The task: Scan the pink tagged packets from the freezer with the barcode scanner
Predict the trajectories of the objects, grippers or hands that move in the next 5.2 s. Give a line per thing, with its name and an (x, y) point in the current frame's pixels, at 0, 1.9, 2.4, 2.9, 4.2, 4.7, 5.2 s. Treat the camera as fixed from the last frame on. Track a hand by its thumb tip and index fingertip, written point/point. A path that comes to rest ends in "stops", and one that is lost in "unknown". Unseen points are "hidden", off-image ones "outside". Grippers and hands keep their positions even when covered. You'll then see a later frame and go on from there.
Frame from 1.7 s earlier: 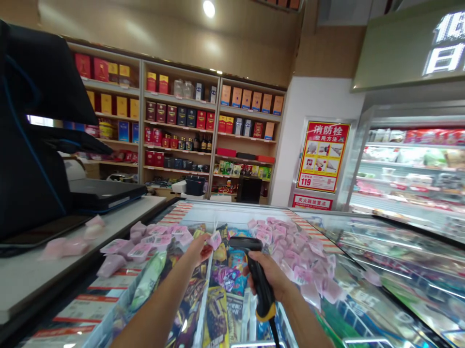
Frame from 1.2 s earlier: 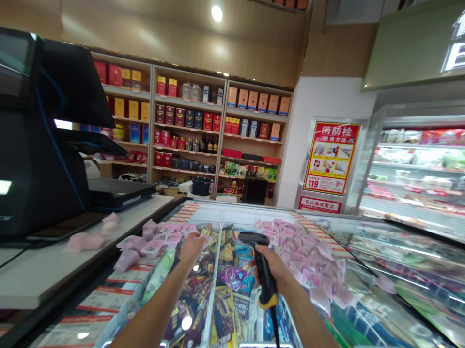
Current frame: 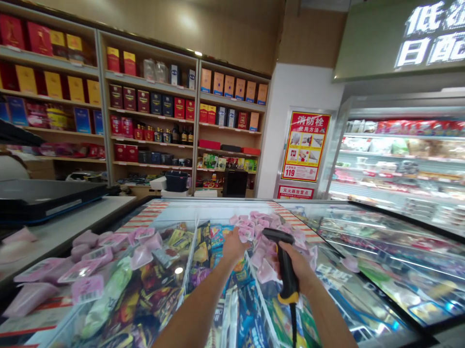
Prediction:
black and yellow barcode scanner: (285, 261) (196, 268) (162, 278) (118, 291) (108, 339) outside (29, 344)
pink tagged packet: hidden hidden hidden hidden (203, 245) (185, 246) (149, 247)
left hand: (250, 242)/(240, 229) (172, 276)/(177, 265) unknown
right hand: (279, 242)/(277, 250) (189, 248)/(187, 259) unknown

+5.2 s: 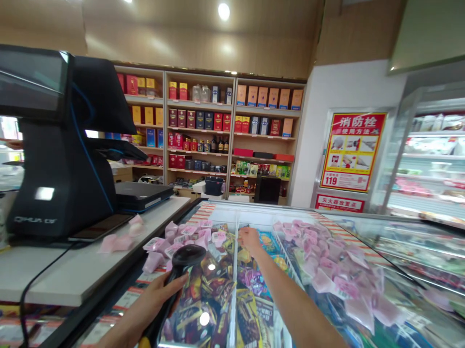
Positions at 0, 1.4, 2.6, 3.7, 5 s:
black and yellow barcode scanner: (173, 285) (216, 286) (202, 256) (232, 277) (202, 281)
pink tagged packet: hidden (262, 246) (222, 240) (227, 238) hidden
pink tagged packet: hidden hidden hidden (272, 234) (228, 234)
left hand: (190, 274)/(182, 290) (233, 273)/(223, 291) (214, 239)/(214, 252) (247, 263)/(239, 274) (217, 264)/(210, 282)
right hand: (241, 229)/(239, 229) (263, 252)/(259, 234) (225, 243)/(224, 237) (275, 233)/(273, 236) unknown

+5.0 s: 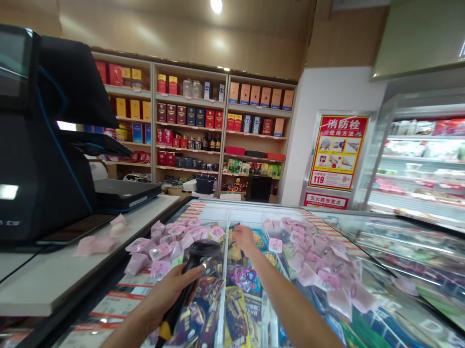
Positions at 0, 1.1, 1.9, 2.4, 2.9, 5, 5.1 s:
black and yellow barcode scanner: (187, 282) (217, 282) (179, 276) (211, 260) (212, 265) (159, 304) (169, 299)
pink tagged packet: hidden hidden hidden (266, 223) (267, 230) (211, 239) (211, 239)
left hand: (204, 263)/(196, 282) (236, 268)/(227, 283) (198, 260)/(190, 279) (224, 250)/(217, 265) (225, 256)/(218, 270) (183, 286)/(171, 307) (192, 283)/(178, 304)

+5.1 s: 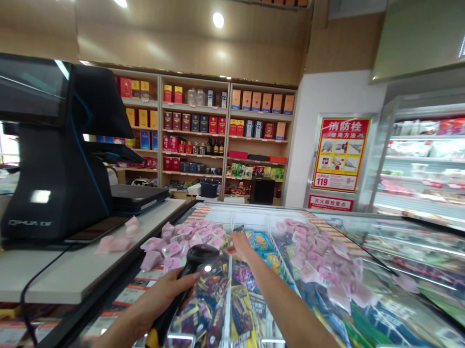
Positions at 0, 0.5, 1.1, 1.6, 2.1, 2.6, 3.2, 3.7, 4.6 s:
black and yellow barcode scanner: (185, 285) (223, 264) (218, 267) (224, 267) (223, 273) (198, 276) (225, 282) (234, 284) (227, 282)
pink tagged packet: hidden hidden (265, 232) (261, 239) (264, 242) (236, 238) (233, 237) hidden hidden
pink tagged packet: hidden hidden hidden hidden hidden hidden hidden (297, 249) (271, 242)
left hand: (204, 273)/(192, 291) (234, 256)/(226, 267) (232, 255)/(226, 266) (238, 251)/(232, 263) (239, 260)/(231, 276) (214, 264)/(205, 284) (241, 269)/(235, 284) (246, 271)/(240, 285) (242, 268)/(233, 278)
right hand: (230, 232)/(227, 235) (280, 227)/(280, 221) (268, 237)/(265, 228) (263, 245)/(266, 227) (264, 248)/(267, 230) (237, 246)/(238, 233) (296, 259)/(296, 251) (292, 247)/(288, 235) (274, 239)/(271, 242)

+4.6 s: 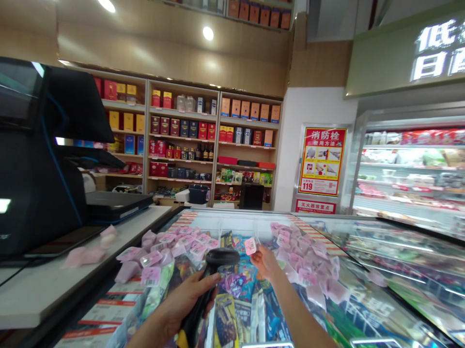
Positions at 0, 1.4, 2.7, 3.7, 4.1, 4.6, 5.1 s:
black and yellow barcode scanner: (206, 288) (170, 292) (199, 294) (192, 291) (167, 286) (200, 289) (204, 290)
pink tagged packet: (251, 246) (207, 245) hidden hidden hidden hidden hidden
pink tagged packet: hidden hidden (272, 269) (242, 250) (214, 246) stops
left hand: (221, 273)/(213, 283) (188, 273)/(181, 295) (218, 276)/(210, 290) (207, 276)/(199, 292) (186, 270)/(177, 294) (218, 275)/(210, 289) (220, 275)/(214, 288)

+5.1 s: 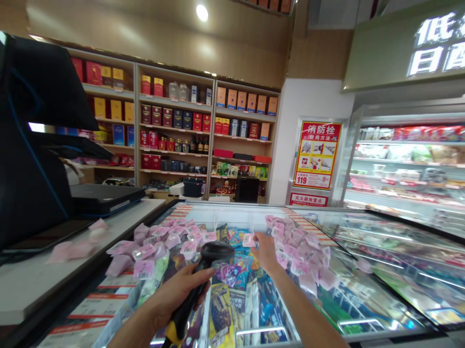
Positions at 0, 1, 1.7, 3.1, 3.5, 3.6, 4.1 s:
black and yellow barcode scanner: (198, 282) (172, 278) (185, 285) (193, 279) (166, 277) (165, 278) (179, 281)
pink tagged packet: (250, 240) (225, 239) (213, 236) (213, 236) hidden hidden hidden
pink tagged packet: hidden hidden hidden (243, 241) (217, 234) (216, 235) (212, 238)
left hand: (215, 268)/(208, 280) (191, 259)/(185, 278) (204, 267)/(196, 284) (210, 263)/(203, 281) (184, 263)/(175, 287) (183, 264)/(174, 289) (197, 266)/(190, 286)
right hand: (255, 245)/(254, 241) (230, 245)/(229, 240) (252, 248)/(251, 235) (249, 244)/(245, 241) (225, 234)/(219, 236) unknown

